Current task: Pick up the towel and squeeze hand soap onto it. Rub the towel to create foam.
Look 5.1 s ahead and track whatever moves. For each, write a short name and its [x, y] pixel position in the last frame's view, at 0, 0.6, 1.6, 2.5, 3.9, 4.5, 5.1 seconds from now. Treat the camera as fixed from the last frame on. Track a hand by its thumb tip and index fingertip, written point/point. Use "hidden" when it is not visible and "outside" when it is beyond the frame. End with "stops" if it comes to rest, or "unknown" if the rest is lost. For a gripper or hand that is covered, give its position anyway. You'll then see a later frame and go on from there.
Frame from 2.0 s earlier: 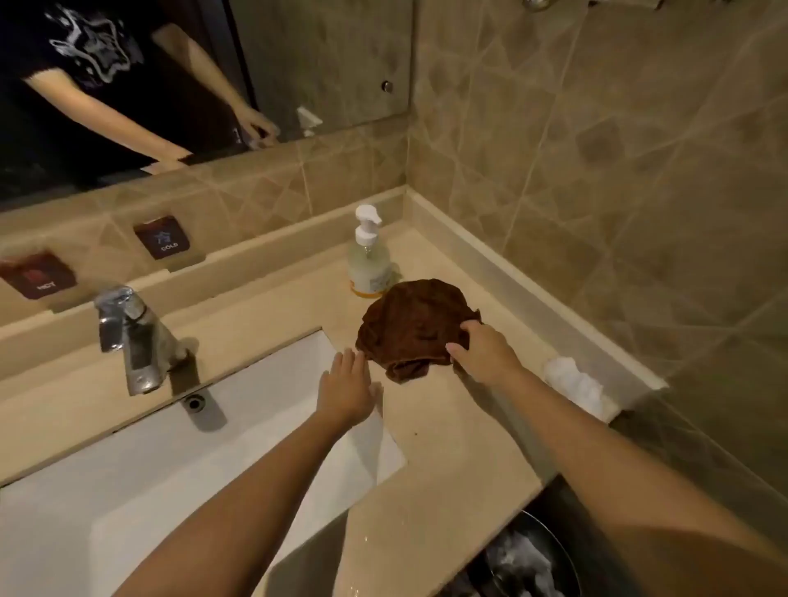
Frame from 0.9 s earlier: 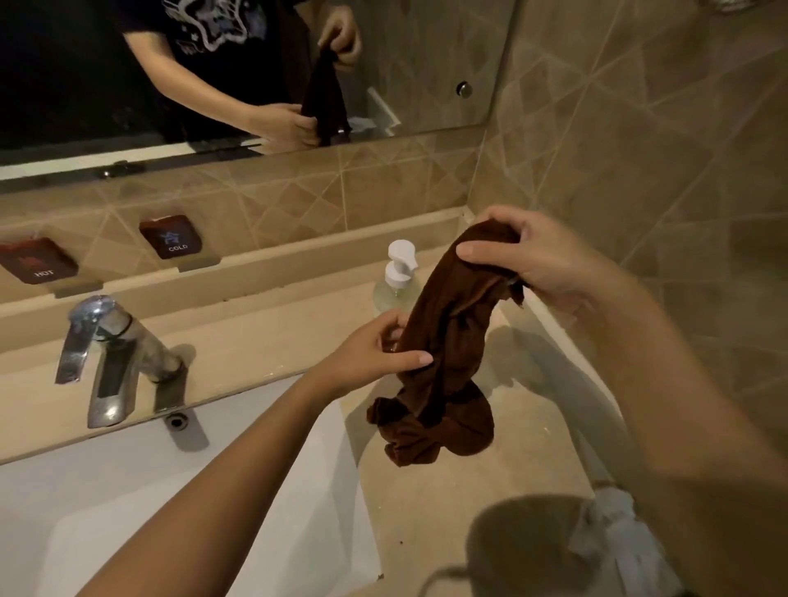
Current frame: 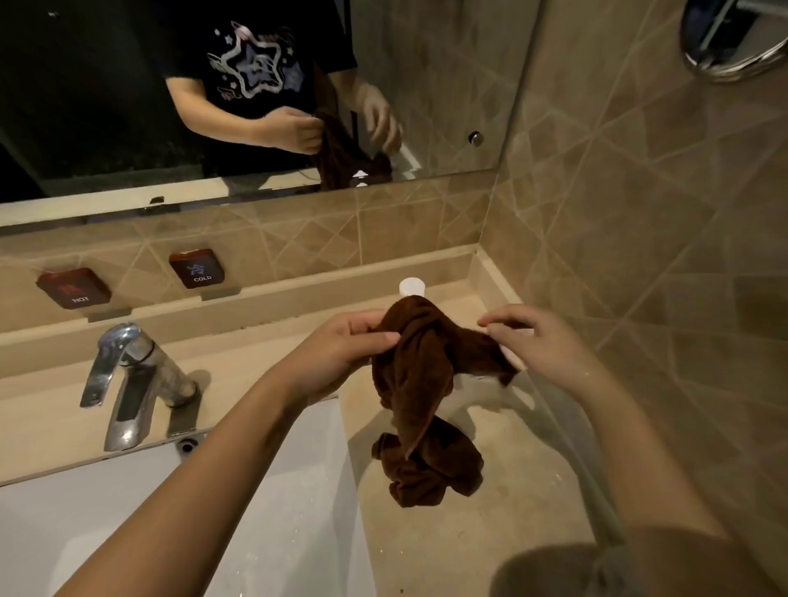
brown towel: [425, 382] [443, 388] [441, 397] [438, 396] [265, 418] outside outside
left hand: [399, 335]/[421, 336] [417, 393]/[415, 395] [415, 337]/[425, 322] [413, 339]/[422, 319] [181, 376]/[196, 334] outside outside
right hand: [488, 323]/[473, 320] [471, 293]/[470, 294] [376, 262]/[379, 295] [387, 277]/[394, 307] [285, 336]/[258, 339] outside outside

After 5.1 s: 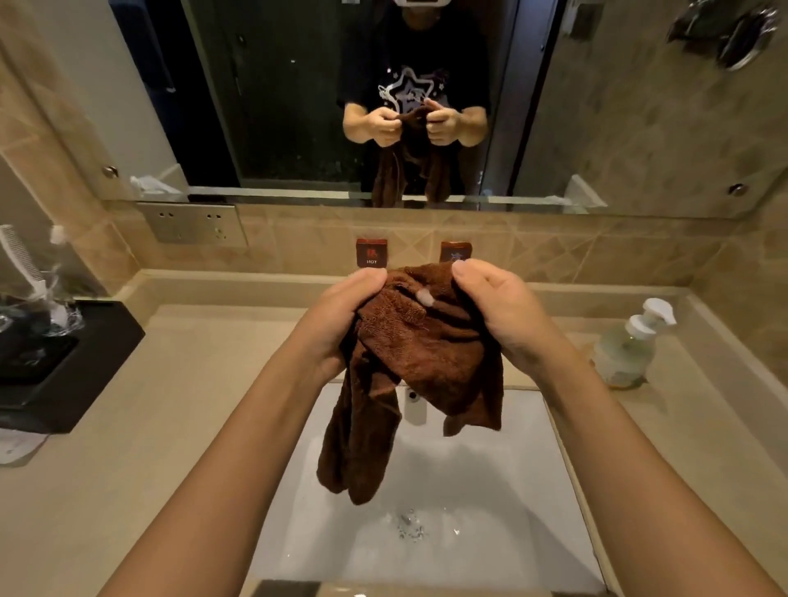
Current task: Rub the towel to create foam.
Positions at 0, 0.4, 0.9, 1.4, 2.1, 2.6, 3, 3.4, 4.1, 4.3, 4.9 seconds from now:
brown towel: [412, 357] [404, 364] [404, 381] [413, 364] [439, 349] [423, 386] [421, 384] [455, 376] [511, 379] [538, 380] [543, 351]
left hand: [392, 274]/[406, 282] [399, 259]/[428, 286] [401, 250]/[445, 278] [407, 235]/[444, 265] [432, 239]/[471, 263] [437, 233]/[466, 270] [445, 231]/[474, 265] [463, 214]/[496, 245] [527, 210]/[557, 257] [550, 237]/[579, 270] [510, 223]/[528, 237]
right hand: [448, 260]/[431, 289] [403, 267]/[399, 320] [414, 246]/[406, 298] [424, 244]/[417, 285] [459, 224]/[452, 286] [438, 255]/[435, 296] [431, 249]/[426, 301] [464, 236]/[461, 276] [534, 228]/[519, 271] [575, 192]/[547, 259] [571, 343]/[562, 338]

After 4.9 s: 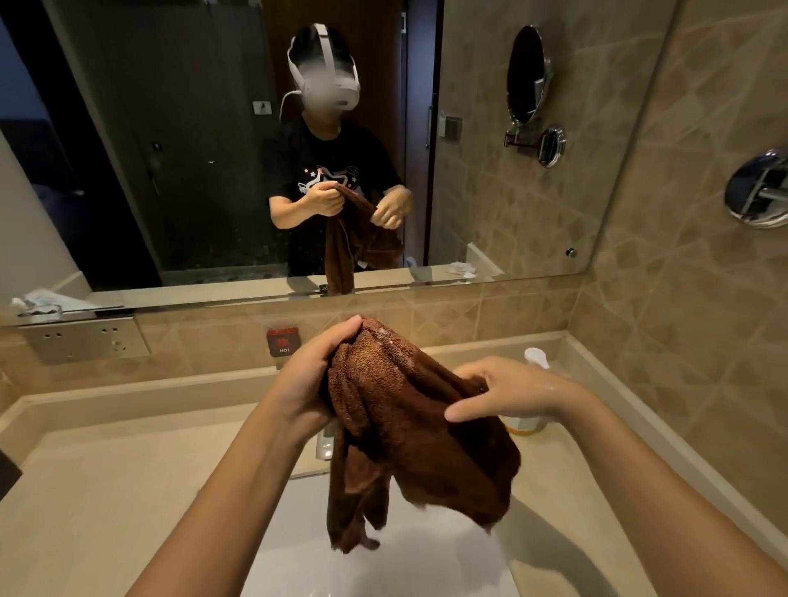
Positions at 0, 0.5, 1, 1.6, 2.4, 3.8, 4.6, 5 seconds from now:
brown towel: [412, 425] [398, 464] [395, 463] [417, 459] [388, 427] [399, 448] [372, 466] [392, 451]
left hand: [365, 319]/[381, 329] [394, 315]/[425, 338] [390, 311]/[418, 339] [405, 314]/[434, 338] [383, 329]/[384, 340] [390, 323]/[421, 346] [374, 316]/[395, 340] [394, 326]/[418, 344]
right hand: [435, 413]/[436, 407] [387, 307]/[387, 353] [398, 319]/[398, 374] [415, 299]/[411, 352] [418, 355]/[412, 369] [398, 291]/[396, 341] [367, 313]/[366, 358] [402, 298]/[390, 343]

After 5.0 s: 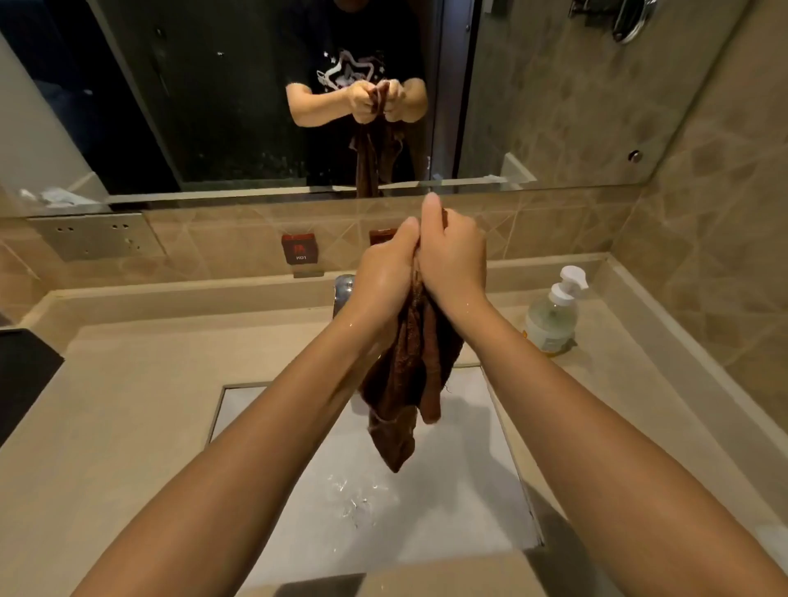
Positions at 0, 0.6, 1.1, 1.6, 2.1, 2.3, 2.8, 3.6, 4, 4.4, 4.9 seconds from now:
brown towel: [410, 357] [409, 353] [412, 321] [384, 316] [413, 287] [400, 365] [420, 373] [428, 381] [426, 364] [425, 321] [415, 310]
left hand: [419, 221]/[447, 243] [426, 238]/[457, 255] [376, 216]/[397, 234] [385, 233]/[389, 248] [386, 236]/[407, 263] [405, 219]/[426, 256] [403, 217]/[436, 249] [412, 236]/[445, 261] [421, 237]/[453, 265] [412, 313]/[427, 304] [376, 241]/[398, 255]
right hand: [432, 188]/[414, 241] [438, 187]/[430, 240] [452, 255]/[442, 226] [446, 236]/[436, 242] [439, 220]/[447, 248] [377, 226]/[389, 278] [421, 183]/[404, 243] [431, 197]/[429, 255] [434, 190]/[430, 250] [467, 166]/[474, 222] [439, 195]/[454, 252]

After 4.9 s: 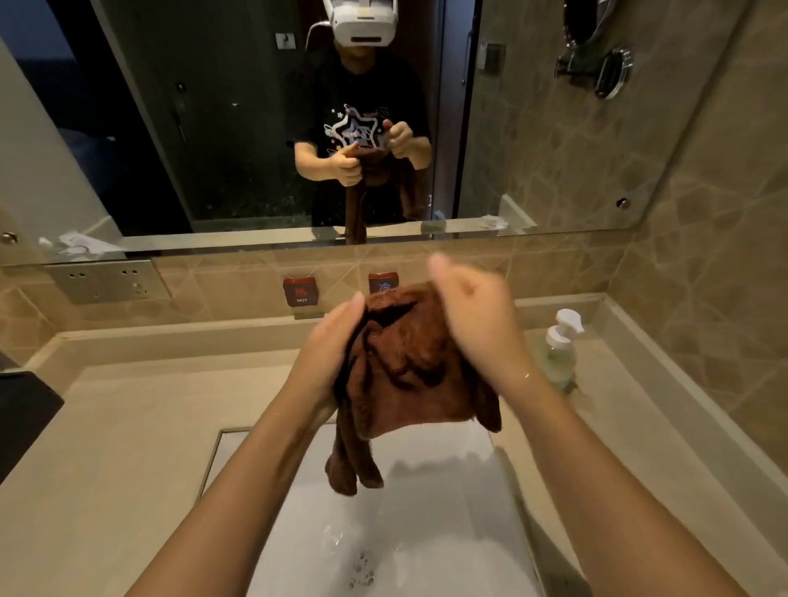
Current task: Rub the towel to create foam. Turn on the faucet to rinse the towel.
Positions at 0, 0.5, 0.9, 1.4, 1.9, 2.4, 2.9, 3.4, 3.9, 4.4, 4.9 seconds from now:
brown towel: [406, 363] [416, 433] [418, 415] [391, 400] [370, 403] [387, 372] [380, 507] [343, 536] [348, 468] stops
left hand: [369, 294]/[392, 306] [406, 302]/[422, 315] [416, 306]/[429, 325] [363, 301]/[396, 317] [355, 343]/[385, 354] [319, 415]/[371, 415] [365, 450]/[385, 462] [338, 449]/[352, 472] [334, 439]/[341, 439] [343, 440]/[349, 436] [341, 443]/[349, 440]
right hand: [427, 255]/[442, 309] [401, 261]/[397, 320] [420, 251]/[418, 306] [400, 325]/[382, 311] [359, 297]/[351, 287] [389, 286]/[381, 277] [377, 436]/[381, 436] [339, 457]/[342, 479] [378, 344]/[366, 366] [340, 322]/[329, 339] [339, 320]/[335, 335]

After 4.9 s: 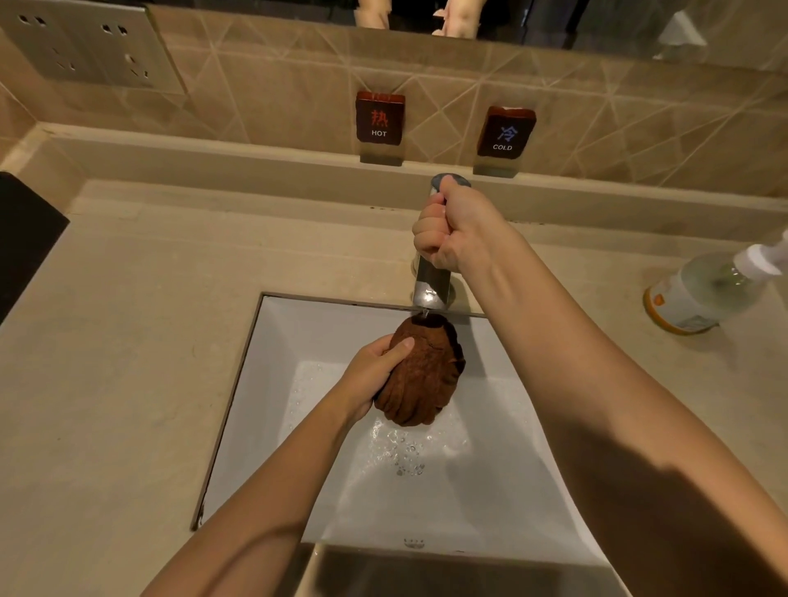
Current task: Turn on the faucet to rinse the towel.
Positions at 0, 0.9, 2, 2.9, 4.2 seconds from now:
brown towel: [421, 372] [408, 401] [414, 394] [414, 420] [410, 395]
left hand: [412, 339]/[420, 336] [406, 367]/[411, 365] [401, 352]/[416, 354] [411, 337]/[429, 361] [397, 346]/[434, 367]
right hand: [444, 176]/[443, 201] [441, 179]/[440, 206] [455, 322]/[442, 329] [406, 334]/[408, 348] [422, 341]/[412, 350]

